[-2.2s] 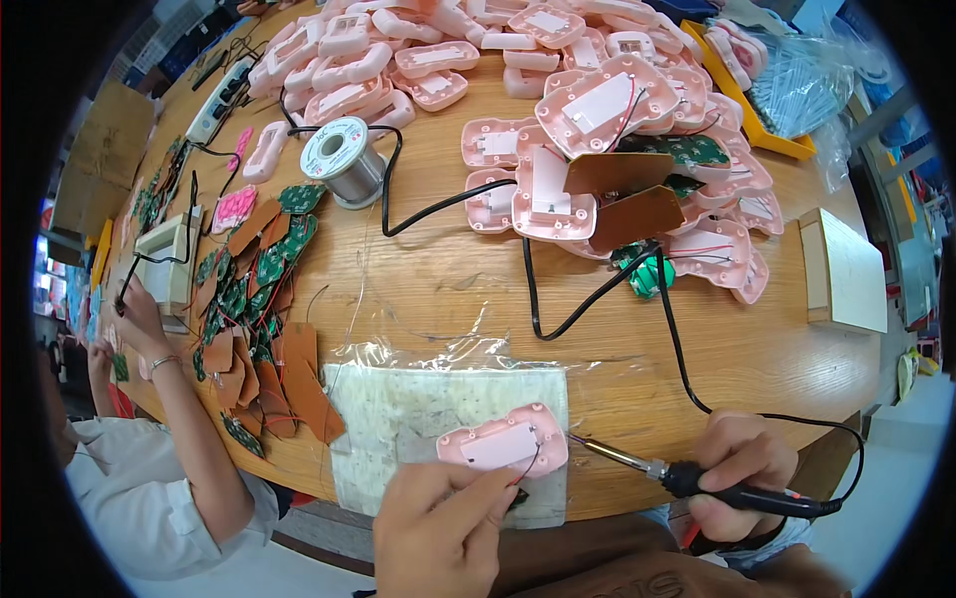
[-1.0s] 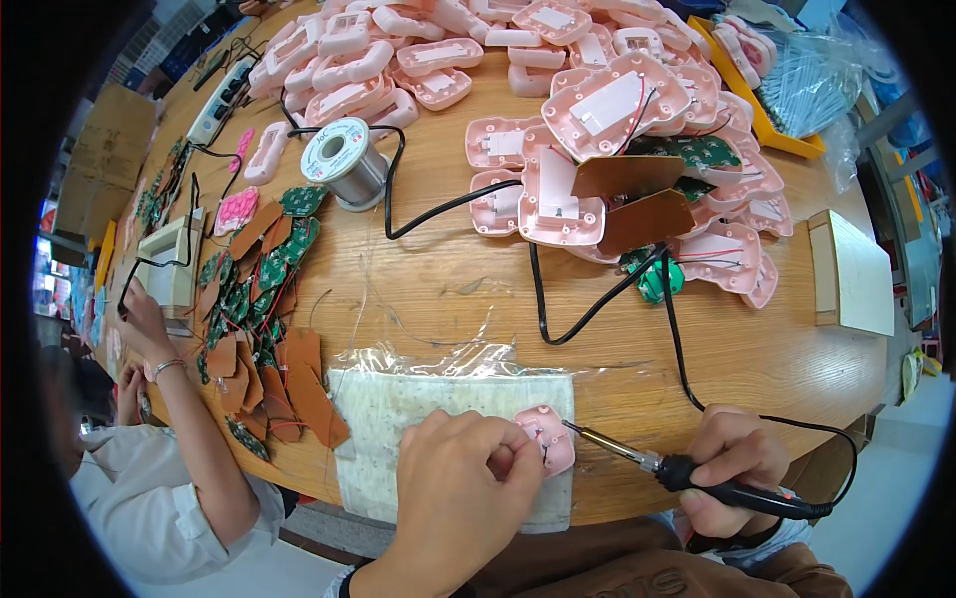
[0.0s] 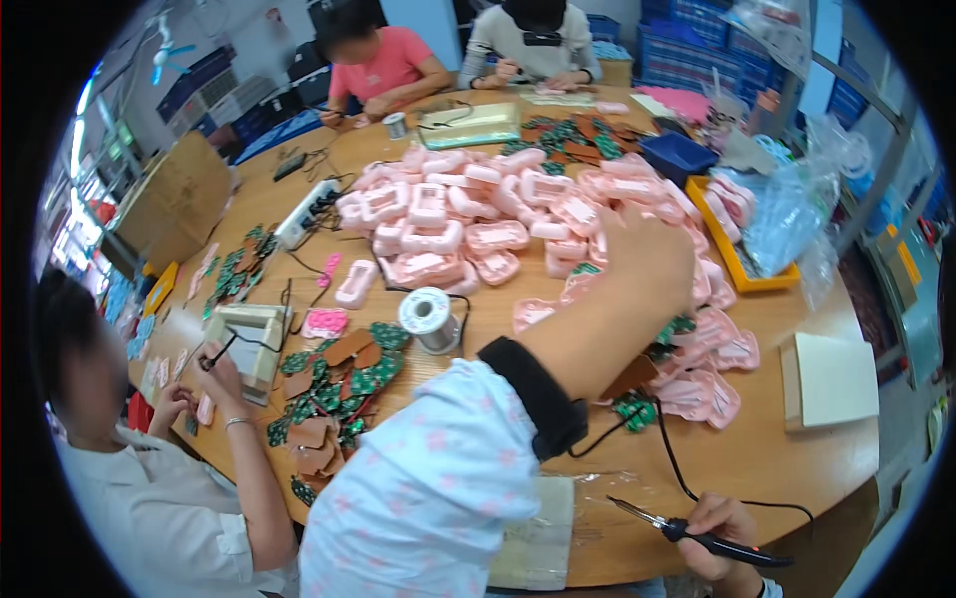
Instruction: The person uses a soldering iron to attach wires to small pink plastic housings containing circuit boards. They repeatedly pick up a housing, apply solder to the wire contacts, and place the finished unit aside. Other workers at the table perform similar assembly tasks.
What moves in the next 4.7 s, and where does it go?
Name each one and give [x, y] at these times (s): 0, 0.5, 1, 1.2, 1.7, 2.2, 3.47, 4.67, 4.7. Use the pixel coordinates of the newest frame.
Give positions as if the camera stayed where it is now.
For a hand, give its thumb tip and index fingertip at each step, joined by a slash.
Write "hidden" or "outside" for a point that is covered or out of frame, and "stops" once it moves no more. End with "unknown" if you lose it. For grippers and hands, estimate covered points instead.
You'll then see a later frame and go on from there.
black-handled soldering iron: [684, 532] [682, 518] [691, 531] [684, 539] [695, 529] [690, 527] [652, 556] [642, 565] [642, 566]
pink plastic housing: [602, 417] [667, 288] stops
green circuit board with wires: [675, 326] [645, 341] stops
pink plastic housing: hidden [412, 188] [523, 543] [524, 528] [515, 532] [510, 516] [544, 530] stops
left hand: [686, 303]/[654, 250] [409, 202]/[384, 194] [491, 573]/[507, 562] [513, 568]/[522, 552] [501, 541]/[507, 525] [483, 507]/[483, 492] [540, 541]/[535, 535] [549, 542]/[544, 534] [549, 542]/[544, 533]
right hand: [678, 547]/[698, 529] [676, 526]/[691, 515] [687, 547]/[706, 529] [679, 554]/[701, 535] [690, 543]/[712, 524] [684, 540]/[704, 521] [641, 573]/[659, 555] [632, 585]/[645, 570] [632, 585]/[644, 572]

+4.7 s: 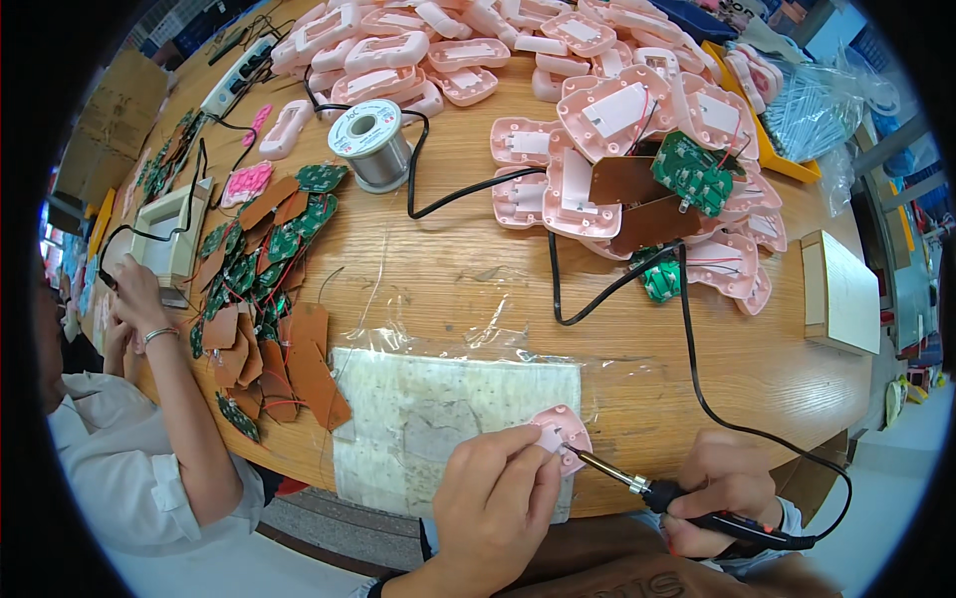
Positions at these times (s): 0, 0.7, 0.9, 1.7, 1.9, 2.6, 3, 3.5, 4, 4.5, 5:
black-handled soldering iron: [677, 499] [728, 448] [720, 445] [735, 447] [782, 411] [697, 431] [741, 429] [686, 497] [692, 490] [673, 484] [695, 481]
green circuit board with wires: hidden hidden hidden [319, 338] [499, 397] [499, 510] [512, 515] [549, 509] [553, 511] stops
left hand: [550, 464]/[546, 455] [331, 415]/[318, 390] [295, 414]/[285, 399] [202, 416]/[219, 370] [478, 461]/[482, 424] [596, 497]/[599, 478] [556, 481]/[544, 480] [549, 463]/[539, 459] [549, 461]/[541, 459] [551, 452]/[542, 457] [551, 452]/[544, 446]
right hand: [661, 525]/[682, 509] [728, 474]/[752, 444] [717, 472]/[745, 439] [730, 474]/[757, 442] [795, 482]/[784, 417] [614, 496]/[646, 470] [717, 481]/[768, 420] [669, 524]/[698, 498] [677, 517]/[706, 493] [657, 513]/[683, 492] [681, 503]/[707, 485]

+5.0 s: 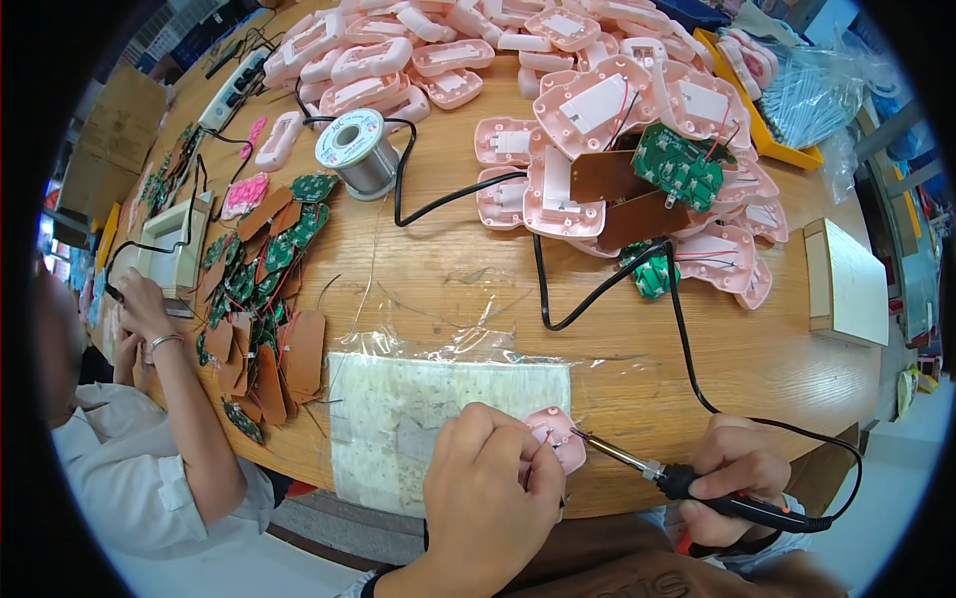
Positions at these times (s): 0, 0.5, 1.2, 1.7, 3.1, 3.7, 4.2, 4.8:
black-handled soldering iron: [689, 484] [705, 487] [739, 456] [742, 440] [585, 425] [696, 412] [735, 475] [668, 513]
pink plastic housing: [538, 447] [531, 446] [569, 176] [670, 75] stops
green circuit board with wires: [556, 508] [539, 499] [551, 334] [677, 161] stops
thin piece of solder wire: hidden hidden hidden hidden [349, 291] hidden hidden [544, 468]
left hand: [541, 453]/[533, 447] [534, 452]/[528, 455] [591, 262]/[549, 75] [416, 28]/[423, 3] [302, 360]/[292, 344] [432, 288]/[423, 276] [512, 496]/[507, 477] [530, 488]/[521, 480]
right hand: [674, 507]/[700, 489] [692, 508]/[718, 490] [726, 476]/[751, 455] [736, 450]/[759, 438] [566, 506]/[560, 466] [655, 482]/[657, 437] [708, 515]/[761, 472] [650, 533]/[674, 515]

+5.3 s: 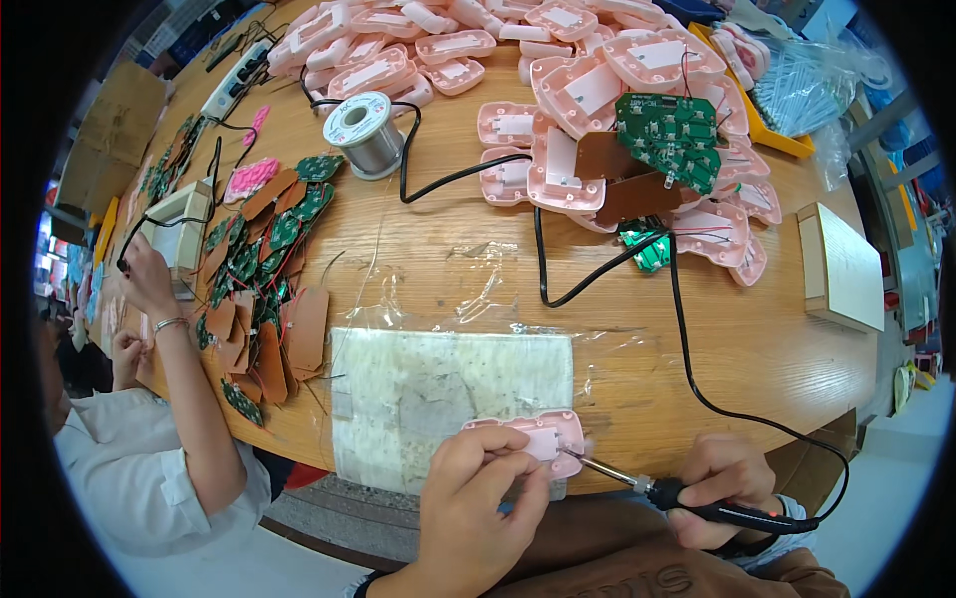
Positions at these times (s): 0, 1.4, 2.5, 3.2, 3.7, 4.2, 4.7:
black-handled soldering iron: [677, 495] [697, 439] [692, 361] [731, 432] [677, 500] [689, 490] [698, 477]
green circuit board with wires: hidden hidden [550, 487] [502, 504] [512, 496] [511, 494] [489, 497]
thin piece of solder wire: [550, 457] [394, 347] stops
left hand: [533, 473]/[529, 466] [298, 327]/[284, 320] [566, 484]/[568, 460] [536, 500]/[531, 494] [545, 473]/[538, 470] [544, 471]/[535, 470] [541, 471]/[538, 453]
right hand: [662, 515]/[686, 497] [692, 469]/[723, 436] [621, 460]/[683, 400] [704, 491]/[752, 427] [666, 525]/[688, 503] [677, 516]/[700, 493] [687, 501]/[711, 478]

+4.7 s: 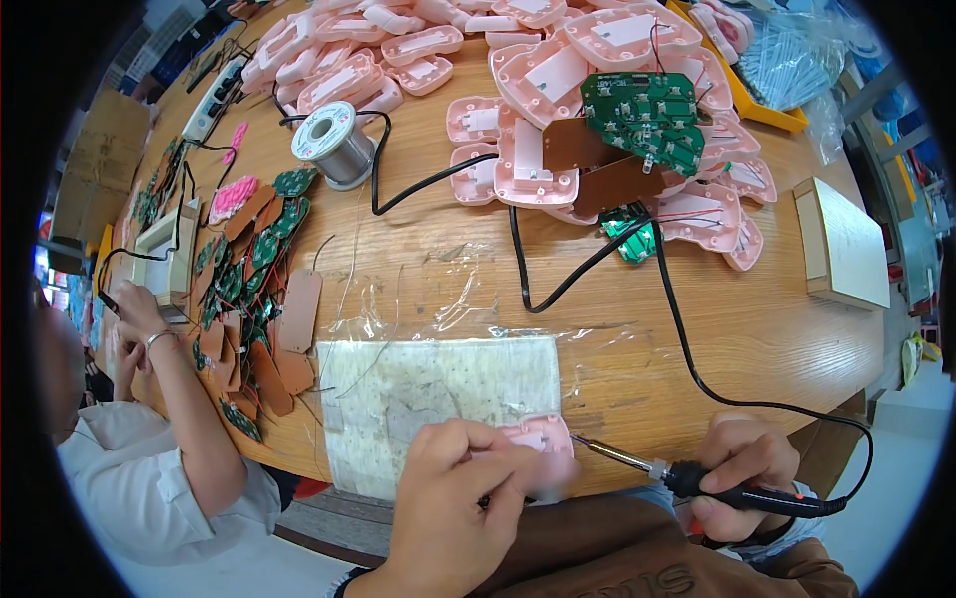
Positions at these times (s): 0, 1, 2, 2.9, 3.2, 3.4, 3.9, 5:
black-handled soldering iron: [695, 480] [673, 493] [721, 461] [738, 434] [740, 424] [740, 420] [737, 411] [736, 441]
pink plastic housing: [521, 448] [534, 462] [530, 460] [521, 466] [672, 27] [642, 10] [633, 13] [633, 13]
green circuit board with wires: [487, 501] hidden hidden hidden hidden [647, 109] [639, 102] [639, 102]
left hand: [531, 477]/[526, 459] [540, 465]/[533, 472] [544, 461]/[532, 468] [521, 463]/[528, 437] [670, 105]/[623, 4] [666, 52]/outside [338, 103]/[311, 81] [439, 418]/[429, 413]
right hand: [684, 504]/[708, 481] [664, 518]/[683, 499] [713, 489]/[740, 458] [729, 454]/[753, 430] [731, 445]/[758, 417] [734, 437]/[757, 423] [731, 431]/[757, 403] [730, 466]/[760, 435]

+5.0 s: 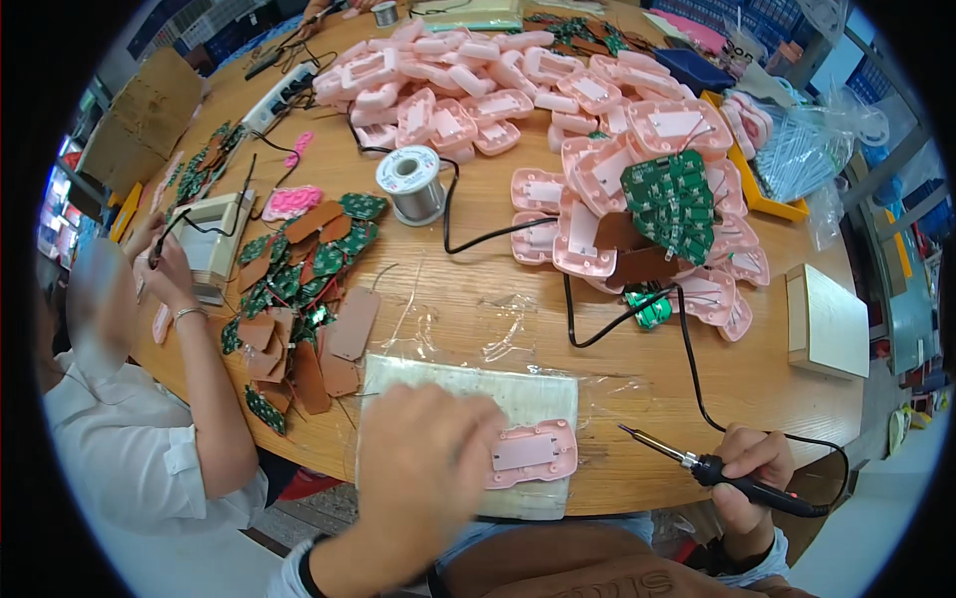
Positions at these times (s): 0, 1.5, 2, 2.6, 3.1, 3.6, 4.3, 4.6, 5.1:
black-handled soldering iron: [715, 471] [655, 502] [666, 492] [689, 463] [690, 465] [695, 459] [696, 385] [697, 406] [713, 381]
green circuit board with wires: hidden hidden hidden [329, 252] [401, 320] [405, 334] [547, 487] [560, 495] [528, 504]
left hand: [482, 430]/[475, 425] [543, 470]/[538, 462] [324, 355]/[308, 335] [307, 270]/[314, 250] [430, 332]/[436, 293] [425, 360]/[428, 348] [603, 471]/[604, 453] [617, 483]/[626, 456] [585, 488]/[588, 477]
right hand: [710, 491]/[735, 467] [642, 526]/[660, 504] [659, 518]/[678, 494] [685, 484]/[711, 460] [685, 485]/[709, 462] [694, 479]/[715, 452] [612, 462]/[669, 401] [637, 464]/[674, 447] [649, 437]/[684, 408]

